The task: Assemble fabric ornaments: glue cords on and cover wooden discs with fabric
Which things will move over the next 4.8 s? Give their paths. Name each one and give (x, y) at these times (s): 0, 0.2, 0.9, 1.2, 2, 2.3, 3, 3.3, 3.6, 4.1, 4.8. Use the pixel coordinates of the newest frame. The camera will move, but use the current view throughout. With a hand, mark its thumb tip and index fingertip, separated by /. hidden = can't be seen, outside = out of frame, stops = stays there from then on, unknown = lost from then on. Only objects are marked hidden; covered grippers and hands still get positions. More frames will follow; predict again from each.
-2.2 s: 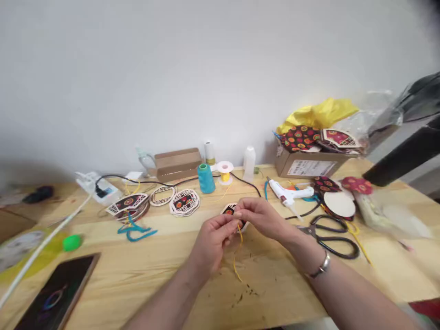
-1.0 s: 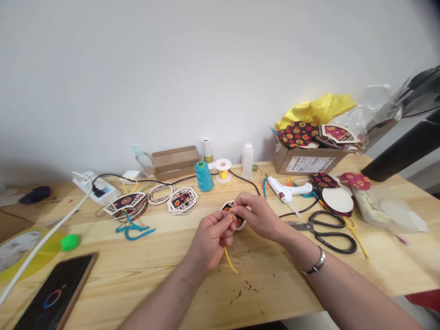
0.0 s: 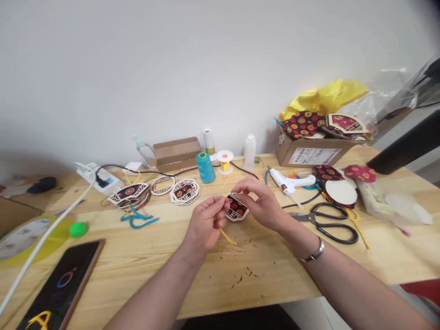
short yellow cord: (224, 234) (219, 228) (222, 215) (226, 207) (230, 215) (230, 215) (232, 217) stops
left hand: (230, 198)/(227, 204) (216, 191)/(214, 198) (228, 196)/(227, 203) (233, 201)/(232, 205) (234, 202)/(236, 205) (235, 202)/(237, 205) (235, 204)/(238, 207) (236, 203)/(236, 213) (237, 204)/(235, 213) (237, 205)/(235, 214) (237, 204)/(237, 212)
right hand: (237, 194)/(232, 196) (232, 215)/(216, 220) (225, 208)/(226, 212) (227, 204)/(229, 208) (229, 202)/(228, 193) (229, 202)/(229, 201) (231, 199)/(233, 204) (233, 197)/(234, 203) (234, 197)/(234, 203) (233, 200)/(231, 206) (237, 198)/(235, 204)

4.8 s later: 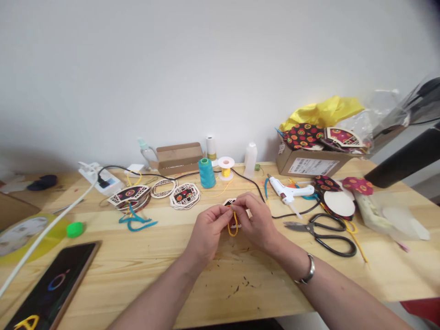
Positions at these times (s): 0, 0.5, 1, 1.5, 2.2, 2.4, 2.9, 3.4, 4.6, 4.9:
short yellow cord: (234, 223) (235, 221) (236, 218) (239, 230) (235, 215) (233, 210) (222, 209) (229, 210) (232, 209) (228, 208)
right hand: (237, 205)/(235, 211) (237, 205)/(235, 210) (236, 196)/(232, 203) (238, 214)/(236, 214) (233, 206)/(235, 209) (233, 204)/(235, 209) (232, 205)/(236, 210) (230, 205)/(235, 213) (337, 236)/(313, 223) (332, 244)/(312, 232)

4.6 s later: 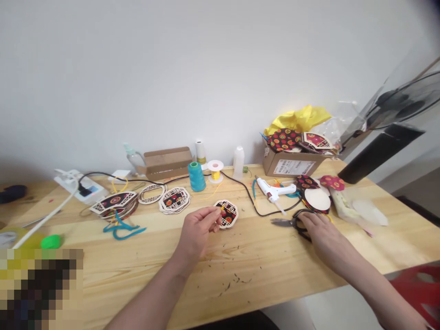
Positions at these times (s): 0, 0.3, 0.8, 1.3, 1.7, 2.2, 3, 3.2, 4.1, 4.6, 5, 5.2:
short yellow cord: (221, 210) (218, 208) (214, 202) (208, 203) (209, 204) (208, 203) (211, 206) (211, 207) (206, 203) (204, 202) stops
black-handled scissors: (300, 225) (299, 234) (251, 199) (235, 214) (234, 215) (235, 216) (234, 218) (234, 219) (263, 206) (287, 236) (288, 231) (288, 231)
left hand: (224, 210)/(224, 216) (219, 207)/(221, 213) (216, 201)/(218, 207) (208, 201)/(211, 212) (211, 202)/(213, 213) (210, 202)/(213, 212) (214, 206)/(219, 212) (214, 206)/(218, 212) (207, 201)/(210, 203) (206, 200)/(208, 200) stops
right hand: (316, 228)/(296, 219) (313, 236)/(296, 226) (236, 202)/(240, 201) (228, 218)/(239, 217) (232, 221)/(235, 210) (228, 222)/(234, 215) (225, 225)/(235, 220) (225, 225)/(235, 221) (259, 211)/(269, 210) (300, 236)/(287, 231) (222, 232)/(224, 203) (217, 230)/(221, 196)

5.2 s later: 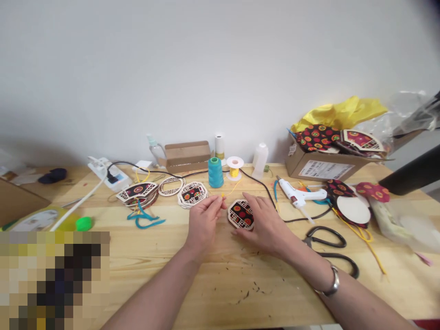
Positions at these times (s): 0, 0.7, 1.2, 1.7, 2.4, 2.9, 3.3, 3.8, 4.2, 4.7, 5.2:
short yellow cord: (223, 199) (225, 200) (223, 198) (223, 199) (224, 200) (225, 200) (218, 211) (221, 211) (220, 210) (229, 200) (233, 201)
wooden ornament with black patterned fabric: (241, 214) (242, 215) (245, 213) (258, 202) (244, 219) (246, 217) (245, 216) (245, 216) (244, 217) (245, 217) (249, 218)
left hand: (226, 197)/(227, 199) (229, 198)/(231, 204) (225, 197)/(227, 200) (224, 196)/(227, 199) (226, 197)/(228, 201) (230, 197)/(229, 201) (229, 195)/(229, 200) (230, 197)/(230, 201) (230, 198)/(231, 201) (230, 199)/(235, 201) (233, 201)/(239, 202)
right hand: (236, 230)/(242, 195) (238, 227)/(243, 193) (243, 225)/(248, 188) (268, 192)/(244, 192) (246, 233)/(245, 194) (247, 230)/(245, 194) (246, 231)/(246, 193) (248, 233)/(241, 196) (247, 233)/(240, 201) (248, 233)/(240, 201) (252, 232)/(243, 201)

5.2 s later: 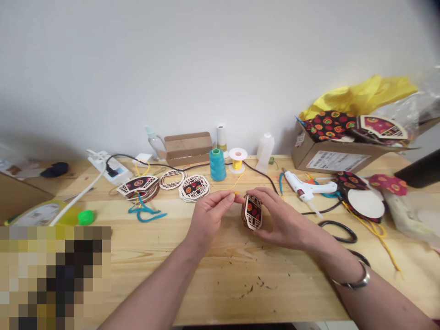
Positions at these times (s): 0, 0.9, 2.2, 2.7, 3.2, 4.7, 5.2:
short yellow cord: (235, 194) (239, 195) (239, 198) (236, 207) (235, 213) (228, 221) (226, 226)
black-handled scissors: (335, 241) (335, 241) (335, 241) (335, 241) (335, 241) hidden (352, 233)
wooden ornament with black patterned fabric: (252, 212) (254, 210) (258, 211) (264, 212) (258, 217) (236, 232) (236, 232)
left hand: (235, 195)/(242, 196) (240, 198)/(244, 197) (238, 198)/(243, 197) (244, 200)/(249, 195) (246, 204)/(250, 203) (237, 224)/(231, 226) (228, 231)/(229, 238)
right hand: (256, 227)/(246, 195) (259, 227)/(247, 194) (266, 236)/(252, 191) (282, 231)/(253, 192) (278, 223)/(248, 191) unknown

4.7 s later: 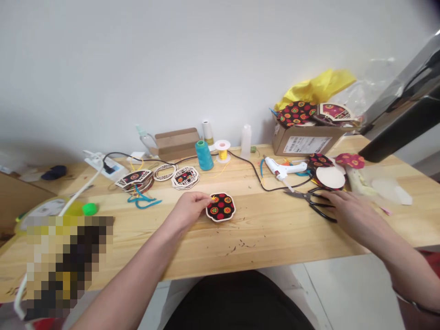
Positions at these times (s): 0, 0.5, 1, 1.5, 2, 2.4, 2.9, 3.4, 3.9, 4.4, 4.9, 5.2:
short yellow cord: (212, 199) (211, 203) (207, 205) (209, 198) (210, 200) (210, 212) (210, 214) (215, 212) (209, 198) (206, 197) stops
left hand: (219, 200)/(216, 204) (213, 207)/(214, 212) (207, 207)/(212, 205) (208, 199)/(213, 198) (207, 204)/(212, 201) (216, 217)/(222, 218) (217, 217)/(223, 220) (216, 216)/(222, 215) (206, 202)/(211, 198) (205, 199)/(208, 196) stops

